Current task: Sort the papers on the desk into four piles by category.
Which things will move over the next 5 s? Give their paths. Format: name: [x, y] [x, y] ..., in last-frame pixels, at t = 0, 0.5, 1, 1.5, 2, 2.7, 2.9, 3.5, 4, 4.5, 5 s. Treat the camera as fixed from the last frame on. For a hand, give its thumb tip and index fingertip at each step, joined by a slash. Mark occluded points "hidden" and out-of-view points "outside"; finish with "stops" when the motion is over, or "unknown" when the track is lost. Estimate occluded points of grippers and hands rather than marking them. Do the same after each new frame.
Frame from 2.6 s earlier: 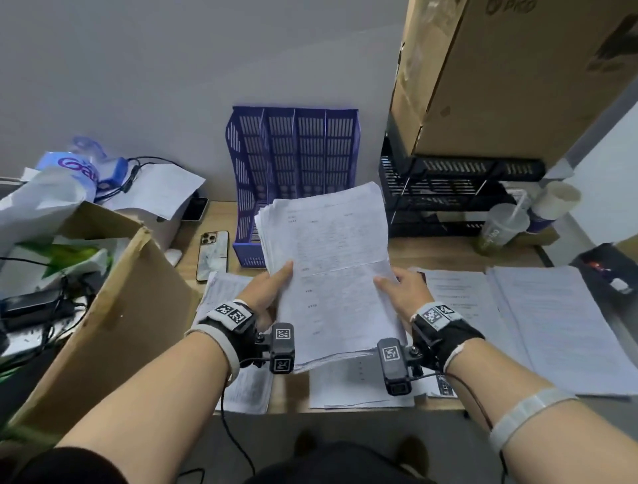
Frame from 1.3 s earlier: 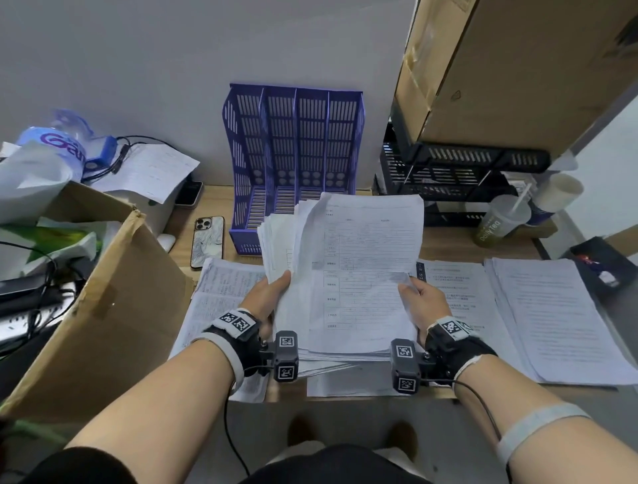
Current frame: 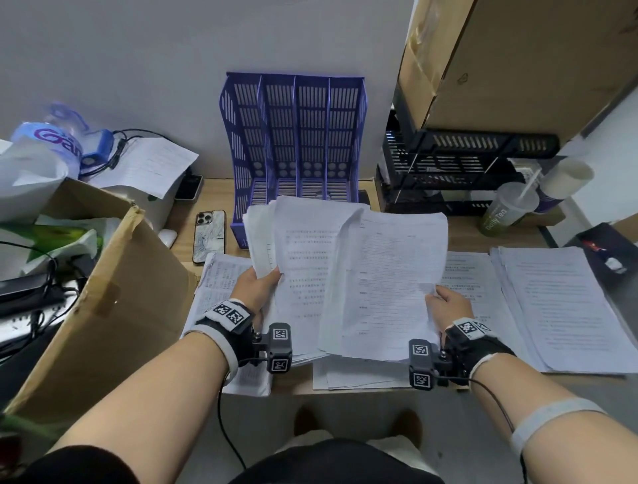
thick stack of mixed papers: [299, 279] [263, 253] [304, 243] [336, 309] [355, 295] [355, 295] [355, 295] [355, 295] [348, 316] [342, 318] [312, 310]
printed form sheet: [387, 284] [390, 310] [382, 361] stops
sheet of printed paragraphs: [307, 274] [276, 246] [321, 237] [411, 291] [391, 283] [491, 279] [541, 296] [571, 300] stops
sheet with ruled table: hidden hidden hidden [336, 307] [352, 287] [352, 287] [352, 287] [352, 287] [348, 309] [345, 311] [364, 315]
left hand: [284, 265]/[283, 267] [235, 252]/[231, 255] [281, 243]/[281, 235] [323, 285]/[326, 292] [376, 241]/[373, 198] [460, 274]/[454, 268] [502, 294]/[502, 287] [452, 287]/[458, 284] [308, 323]/[289, 313] [312, 321]/[300, 312] [313, 320]/[301, 314]
right hand: [430, 295]/[422, 292] [423, 314]/[419, 306] [409, 270]/[401, 278] [478, 313]/[463, 305] [442, 240]/[425, 243] [543, 324]/[531, 314] [608, 336]/[599, 327] [543, 306]/[537, 300] [387, 342]/[398, 332] [395, 340]/[401, 338] [427, 330]/[427, 328]

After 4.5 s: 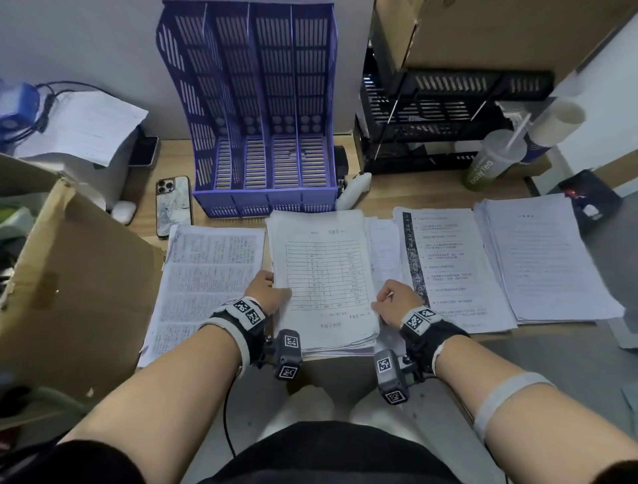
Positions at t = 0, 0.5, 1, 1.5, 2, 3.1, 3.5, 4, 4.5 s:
thick stack of mixed papers: [321, 286] [289, 280] [296, 277] [255, 227] [190, 208] [276, 183] [330, 254] [335, 297] [335, 297]
sheet with ruled table: [323, 279] [343, 282] [363, 265] [359, 255] [341, 282] [354, 357] stops
worn stapled text document: hidden hidden [299, 276] [257, 226] [197, 204] [285, 182] [346, 245] [367, 263] [419, 229]
left hand: [290, 291]/[277, 282] [291, 289]/[279, 284] [275, 283]/[272, 266] [217, 260]/[219, 245] [171, 255]/[166, 237] [254, 219]/[249, 204] [296, 257]/[298, 254] [296, 257]/[269, 225] [392, 196]/[387, 209]
right hand: [376, 304]/[381, 302] [408, 292]/[408, 290] [426, 278]/[418, 275] [435, 250]/[421, 239] [359, 198]/[348, 198] [346, 220]/[344, 205] [408, 272]/[399, 272] [441, 248]/[427, 253] [489, 225]/[526, 224]

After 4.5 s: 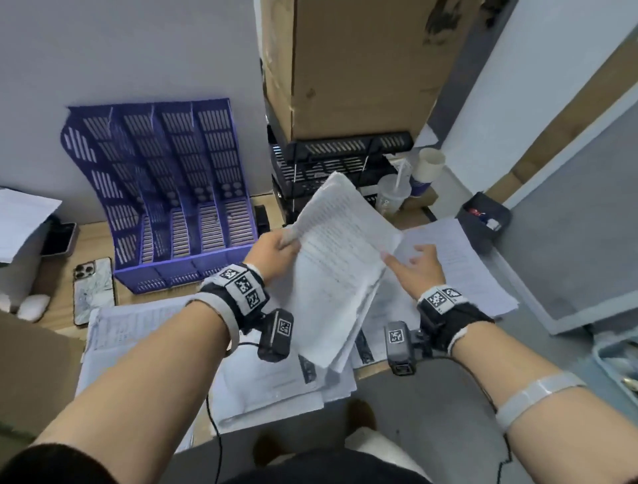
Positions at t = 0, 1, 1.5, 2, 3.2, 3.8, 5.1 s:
worn stapled text document: [334, 267] [455, 270] stops
sheet with black side stripe: [264, 374] [264, 374] [269, 328] [258, 330] [255, 314] [249, 296] [399, 273]
left hand: [298, 244]/[295, 256] [353, 278]/[358, 271] [226, 352]/[222, 340] [270, 316]/[273, 305] [285, 368]/[284, 371] [286, 293]/[271, 316] [291, 281]/[291, 278]
right hand: [382, 254]/[413, 247] [428, 273]/[423, 271] [316, 351]/[328, 353] [333, 343]/[325, 341] [317, 366]/[311, 354] [293, 307]/[298, 307] [420, 285]/[426, 274]

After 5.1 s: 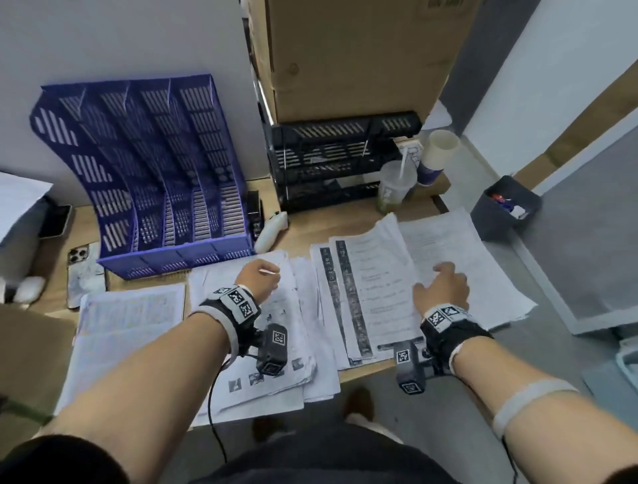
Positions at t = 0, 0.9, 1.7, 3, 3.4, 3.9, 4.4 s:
worksheet with small pictures: [254, 334] [259, 339] [255, 266] [298, 277] [329, 262] [306, 285] [191, 314]
contract with title page: hidden hidden hidden [211, 303] [158, 314] [195, 311] [129, 364]
left hand: [277, 276]/[277, 274] [277, 299]/[293, 264] [237, 226]/[229, 230] [160, 305]/[168, 305] [92, 335]/[94, 329] [140, 318]/[143, 317] [104, 370]/[113, 365]
right hand: [417, 288]/[426, 275] [320, 316]/[307, 319] [330, 246]/[344, 247] [354, 279]/[350, 270] [371, 289]/[375, 277] [356, 296]/[355, 285] [249, 305]/[244, 297]

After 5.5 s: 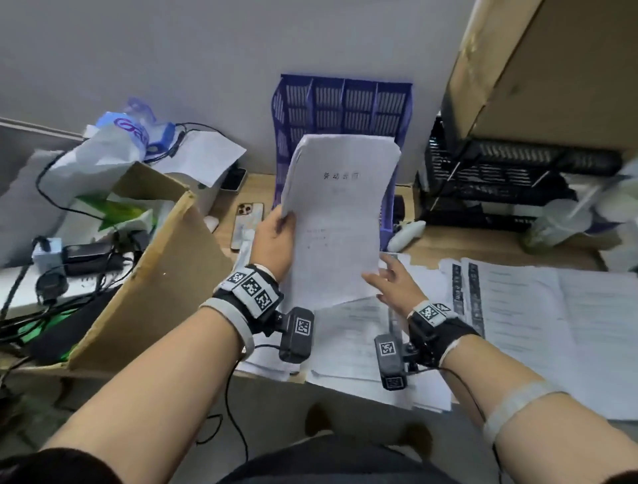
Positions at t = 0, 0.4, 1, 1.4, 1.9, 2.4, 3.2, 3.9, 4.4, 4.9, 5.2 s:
contract with title page: [334, 222] [475, 285] [633, 337] stops
sheet with black side stripe: [349, 339] [349, 339] [349, 339] [349, 339] [367, 308] [393, 326] [474, 246] [490, 291] [514, 302] [512, 322] [516, 323]
text sheet with torn edge: hidden hidden hidden hidden hidden hidden hidden [413, 274] [419, 292] [390, 266] [444, 279]
left hand: [292, 215]/[302, 204] [452, 268]/[444, 250] [593, 329]/[579, 312] [423, 298]/[427, 292] [317, 316]/[316, 304] [400, 282]/[414, 257] [445, 209]/[439, 205] [434, 267]/[439, 269] [411, 268]/[417, 276] [364, 245]/[363, 251] [413, 250]/[408, 264]
right hand: [363, 274]/[378, 257] [544, 338]/[536, 324] outside [525, 326]/[511, 321] [400, 345]/[415, 339] [450, 326]/[446, 323] [550, 253]/[573, 258] [543, 307]/[528, 306] [566, 322]/[554, 322] [572, 343]/[557, 336] [550, 287]/[530, 293]

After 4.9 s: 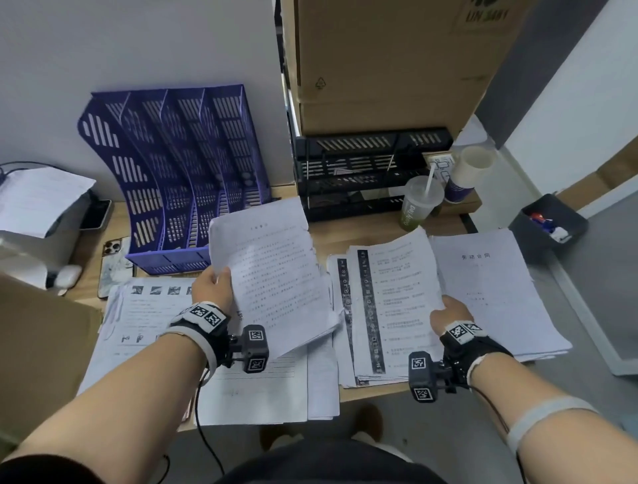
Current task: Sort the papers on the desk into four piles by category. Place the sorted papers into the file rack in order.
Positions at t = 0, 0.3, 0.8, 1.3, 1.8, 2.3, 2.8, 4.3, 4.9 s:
sheet with ruled table: [254, 384] [254, 384] [254, 384] [254, 384] [265, 347] [260, 341] [232, 327] hidden hidden
text sheet with torn edge: [274, 277] [334, 276] [504, 290] [487, 288] [487, 288] [487, 288] [487, 288] [487, 288] hidden
pile of table forms: [269, 384] [269, 384] [269, 384] [269, 384] [271, 347] [260, 344] [231, 328] [119, 173] [190, 116]
left hand: [226, 269]/[231, 273] [284, 259]/[285, 274] [402, 270]/[408, 274] [282, 301]/[288, 292] [227, 358]/[218, 344] [247, 338]/[240, 325] [225, 332]/[228, 309] [211, 273]/[192, 202] [248, 223]/[224, 189]
right hand: [440, 315]/[431, 310] [400, 274]/[390, 282] [561, 316]/[543, 305] [409, 307]/[403, 302] [302, 353]/[307, 347] [311, 349]/[319, 330] [289, 327]/[311, 308] [212, 196]/[235, 199] [233, 154]/[242, 152]

